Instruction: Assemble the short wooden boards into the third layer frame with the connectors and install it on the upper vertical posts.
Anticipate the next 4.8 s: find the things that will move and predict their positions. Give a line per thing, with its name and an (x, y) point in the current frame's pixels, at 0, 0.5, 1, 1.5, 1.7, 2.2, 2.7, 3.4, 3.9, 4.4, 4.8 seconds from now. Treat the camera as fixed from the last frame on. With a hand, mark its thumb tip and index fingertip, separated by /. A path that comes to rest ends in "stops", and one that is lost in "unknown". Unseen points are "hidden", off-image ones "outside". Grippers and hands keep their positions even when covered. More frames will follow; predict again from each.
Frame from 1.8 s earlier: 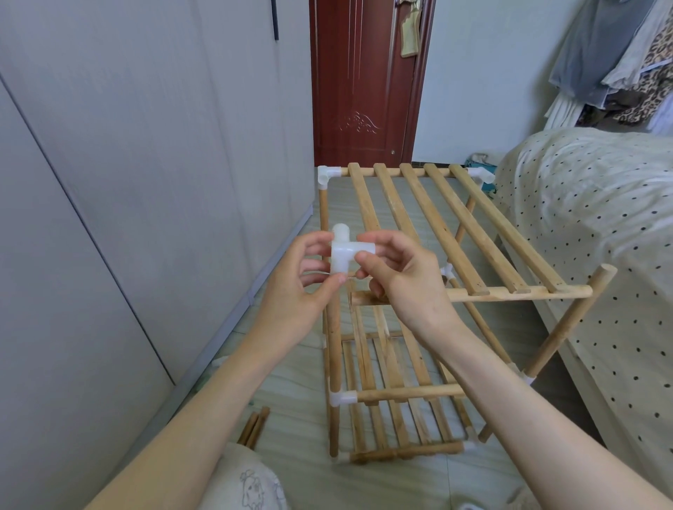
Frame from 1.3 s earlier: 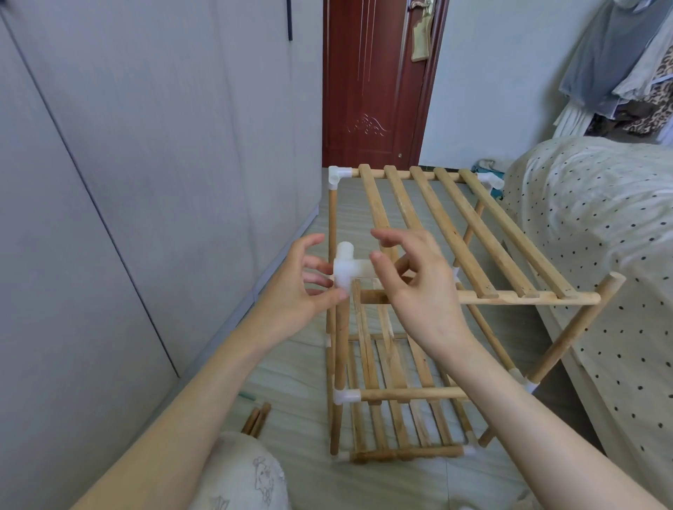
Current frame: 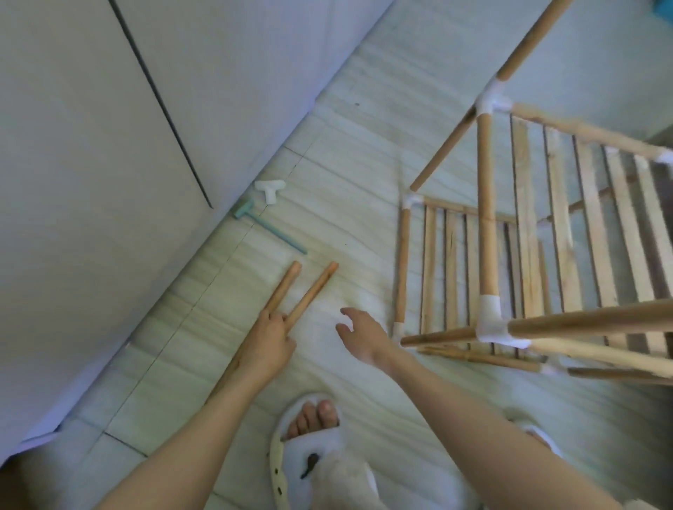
wooden slatted rack: (547, 242) (623, 215) (663, 224) outside (661, 220) (658, 199) outside outside outside outside outside
round wooden rod: (286, 321) (305, 272) (459, 251) (508, 219) (566, 189) outside outside hidden hidden hidden hidden
left hand: (286, 335)/(283, 318) (318, 280)/(319, 267) (470, 265)/(482, 241) (526, 212)/(556, 199) (576, 191)/(599, 178) outside outside unknown
right hand: (337, 320)/(342, 304) (466, 334)/(455, 373) (625, 299)/(626, 312) outside outside outside outside outside unknown

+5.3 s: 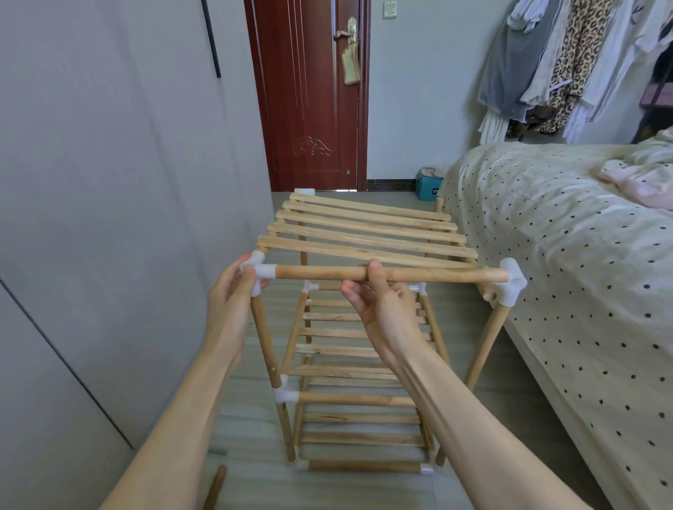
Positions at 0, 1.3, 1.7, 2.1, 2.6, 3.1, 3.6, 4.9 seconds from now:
white three-way plastic connector: (511, 282) (511, 280) (512, 283) (511, 287) (500, 295) (444, 295) (279, 262) (283, 273)
wooden slatted rack: (363, 336) (390, 340) (389, 341) (395, 340) (394, 343) (370, 326) (358, 305) (347, 304)
round wooden rod: (389, 273) (390, 280) (383, 280) (380, 277) (376, 279) (341, 262) (270, 223) (270, 223)
left hand: (251, 262)/(260, 251) (505, 289)/(506, 254) (488, 282)/(493, 261) (481, 287)/(470, 278) (460, 285)/(452, 277) (396, 286)/(405, 282) (281, 248)/(292, 262) (283, 258)/(294, 266)
right hand: (367, 263)/(355, 266) (525, 264)/(499, 290) (528, 266)/(496, 286) (520, 260)/(494, 284) (505, 224)/(464, 260) (464, 242)/(443, 267) (360, 282)/(352, 312) (357, 239)/(344, 252)

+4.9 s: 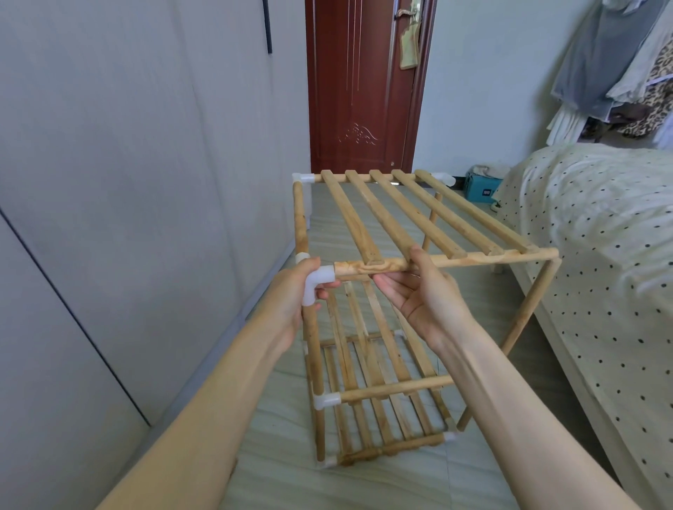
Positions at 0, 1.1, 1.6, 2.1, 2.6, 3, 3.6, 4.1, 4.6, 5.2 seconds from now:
white three-way plastic connector: (314, 277) (313, 276) (344, 293) (356, 299) (355, 298) (355, 297) (330, 282) stops
wooden slatted rack: (384, 321) (392, 320) (401, 333) (395, 338) (397, 334) stops
round wooden rod: (300, 219) (300, 219) (316, 226) (322, 231) (322, 229) (323, 229) (302, 225) stops
round wooden rod: (224, 483) (224, 483) (224, 483) (224, 483) (224, 483) (224, 483) (224, 483) (224, 483) (224, 483) outside
left hand: (316, 259)/(328, 270) (324, 250)/(327, 251) (350, 224)/(391, 240) (360, 240)/(390, 238) (354, 232)/(393, 241) (358, 231)/(393, 239) (294, 258)/(306, 265) (186, 464)/(194, 457) (210, 412)/(209, 383) (205, 417)/(209, 391)
right hand: (405, 247)/(388, 261) (475, 240)/(435, 243) (482, 248)/(479, 250) (479, 244)/(477, 249) (474, 246)/(476, 254) (472, 246)/(472, 252) (384, 304)/(367, 334) (251, 436)/(261, 425) (265, 461)/(268, 438) (243, 488)/(235, 485)

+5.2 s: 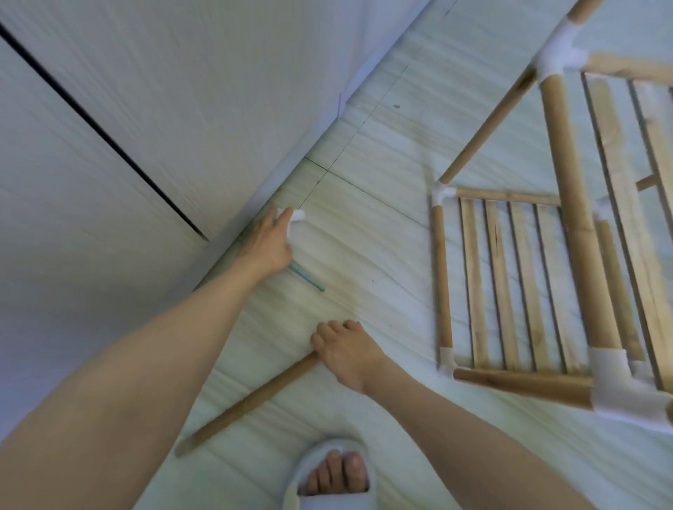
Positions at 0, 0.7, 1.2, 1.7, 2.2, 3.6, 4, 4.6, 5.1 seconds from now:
wooden slatted rack: (584, 231) (584, 231) (584, 231) (584, 231) (636, 203) (558, 198) (574, 199) (579, 211) (573, 201)
round wooden rod: (263, 394) (406, 305) (499, 287) hidden hidden hidden hidden hidden hidden
white three-way plastic connector: (291, 218) (299, 242) (317, 281) hidden hidden hidden hidden hidden hidden
left hand: (283, 241)/(289, 205) (287, 249)/(296, 237) (327, 291)/(319, 266) unknown
right hand: (331, 352)/(319, 342) (392, 329)/(408, 355) (477, 376)/(504, 434) unknown

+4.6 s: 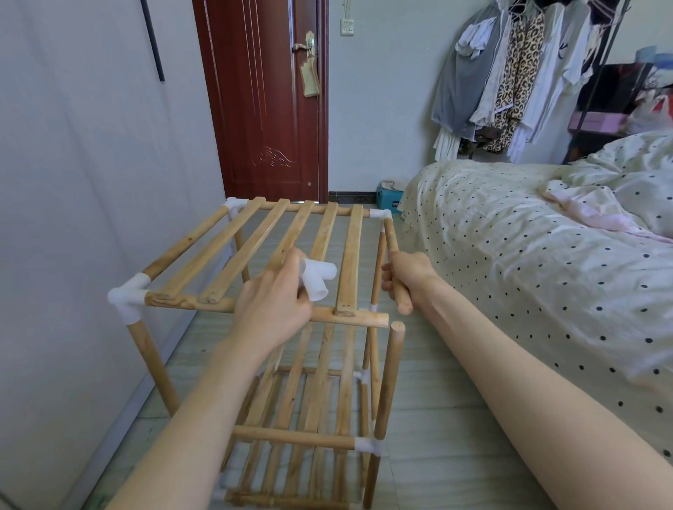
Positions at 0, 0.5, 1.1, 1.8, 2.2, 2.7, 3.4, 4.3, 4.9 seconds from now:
wooden slatted rack: (305, 358) (296, 356) (283, 352) (286, 358) (284, 358) (287, 359) (290, 365) (257, 370) (273, 370)
white three-way plastic connector: (317, 277) (317, 281) (400, 281) (443, 319) (422, 316) (392, 312) (401, 313) (276, 308) (304, 323)
left hand: (301, 283)/(303, 259) (306, 291)/(308, 264) (369, 282)/(381, 260) (383, 325)/(382, 298) (377, 314)/(378, 298) (369, 319)/(369, 302) (391, 319)/(385, 297) (245, 310)/(257, 299) (268, 321)/(285, 312)
right hand: (392, 255)/(384, 266) (410, 245)/(404, 262) (416, 270)/(411, 256) (447, 293)/(426, 290) (413, 286)/(412, 286) (405, 285)/(383, 266) (423, 280)/(399, 291) (279, 374)/(261, 365) (280, 392)/(283, 392)

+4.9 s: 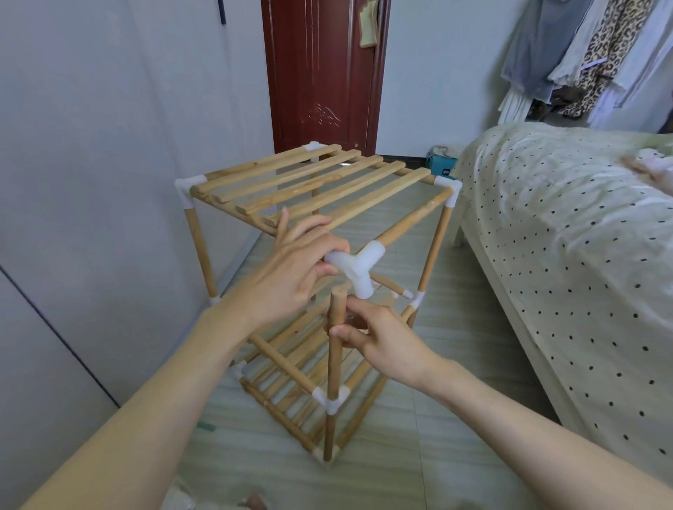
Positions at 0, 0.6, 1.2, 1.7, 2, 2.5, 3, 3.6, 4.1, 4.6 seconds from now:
wooden slatted rack: (321, 310) (310, 301) (304, 306) (352, 304) (351, 303) (350, 299) (351, 303) (354, 313) stops
white three-way plastic connector: (357, 266) (277, 260) (265, 257) (262, 262) (262, 262) (262, 262) (262, 262) (262, 262) (262, 262) outside
left hand: (325, 258)/(341, 254) (254, 264)/(268, 248) (249, 256)/(259, 246) (219, 251)/(259, 222) (240, 224)/(259, 213) (257, 267)/(255, 240) (272, 277)/(265, 263) (278, 326)/(269, 333) (346, 411)/(344, 394) (327, 409)/(326, 397)
right hand: (331, 326)/(332, 327) (282, 350)/(278, 327) (326, 358)/(331, 350) (327, 373)/(341, 369) (318, 335)/(315, 327) (303, 329)/(298, 321) (341, 349)/(334, 344) (313, 339)/(306, 338) outside outside

